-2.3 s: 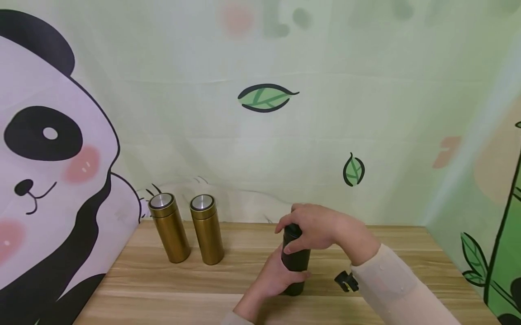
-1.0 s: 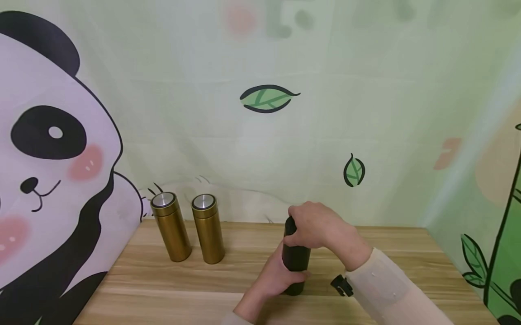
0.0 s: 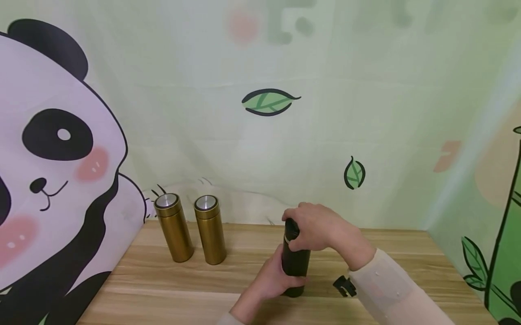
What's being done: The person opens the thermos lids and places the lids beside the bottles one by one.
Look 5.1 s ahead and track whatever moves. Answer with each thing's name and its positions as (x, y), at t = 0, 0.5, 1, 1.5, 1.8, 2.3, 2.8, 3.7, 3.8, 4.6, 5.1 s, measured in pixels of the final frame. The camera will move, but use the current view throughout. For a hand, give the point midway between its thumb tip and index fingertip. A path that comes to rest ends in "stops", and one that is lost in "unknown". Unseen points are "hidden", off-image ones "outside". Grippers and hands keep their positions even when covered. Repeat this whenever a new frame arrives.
black thermos lid: (293, 227) (294, 226) (299, 224) (307, 218) (313, 219) (320, 225) (325, 234) (325, 256) (325, 258) (324, 270) (323, 271)
left hand: (297, 253) (294, 259) (293, 264) (293, 264) (293, 265) (293, 265) (293, 265) (293, 265) (293, 265) (293, 264) (293, 259)
right hand: (283, 227) (283, 224) (289, 223) (293, 218) (299, 220) (306, 224) (309, 231) (310, 247) (310, 250) (310, 262) (310, 263)

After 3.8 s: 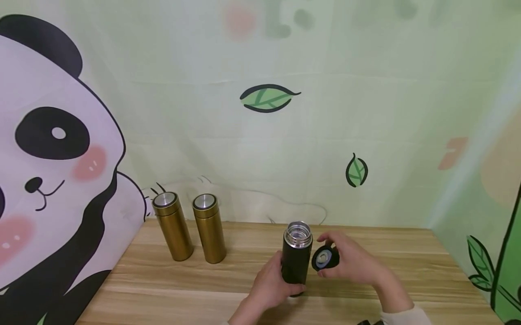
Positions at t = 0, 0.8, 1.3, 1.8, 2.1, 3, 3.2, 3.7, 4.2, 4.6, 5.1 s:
black thermos bottle: (296, 263) (296, 262) (296, 258) (304, 246) (307, 237) (315, 222) (316, 218) stops
black thermos lid: (326, 258) (325, 269) (324, 270) (329, 260) (332, 252) (337, 238) stops
left hand: (293, 264) (293, 263) (293, 258) (299, 249) (302, 240) (309, 227) (309, 223) (309, 222) (307, 226) (306, 227) (299, 232)
right hand: (310, 249) (311, 262) (311, 262) (316, 253) (320, 246) (328, 231) (327, 230) (327, 228) (328, 229) (328, 230) (332, 234)

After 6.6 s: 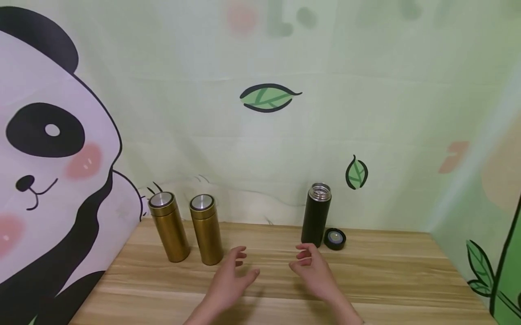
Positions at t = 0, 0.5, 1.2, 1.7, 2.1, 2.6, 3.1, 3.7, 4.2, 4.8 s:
gold thermos with silver-topped lid: (207, 230) (207, 230) (207, 230) (207, 230) (207, 230) (207, 231) (208, 232) (215, 235) (229, 241) (248, 248)
left hand: (252, 250) (234, 251) (206, 241) (205, 228) (208, 226) (209, 224) (211, 224) (217, 227) (231, 232) (249, 238)
right hand: (287, 248) (264, 252) (235, 246) (225, 239) (221, 237) (219, 238) (223, 238) (226, 236) (239, 238) (254, 243)

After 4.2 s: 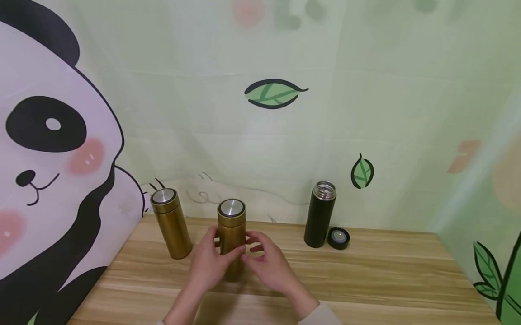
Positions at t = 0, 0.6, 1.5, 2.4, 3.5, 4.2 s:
gold thermos with silver-topped lid: (232, 239) (251, 247) (279, 257) (297, 265) stops
left hand: (233, 230) (252, 237) (279, 247) (295, 255) (297, 259) (297, 260)
right hand: (242, 237) (257, 242) (280, 249) (295, 257) (296, 261) (295, 262)

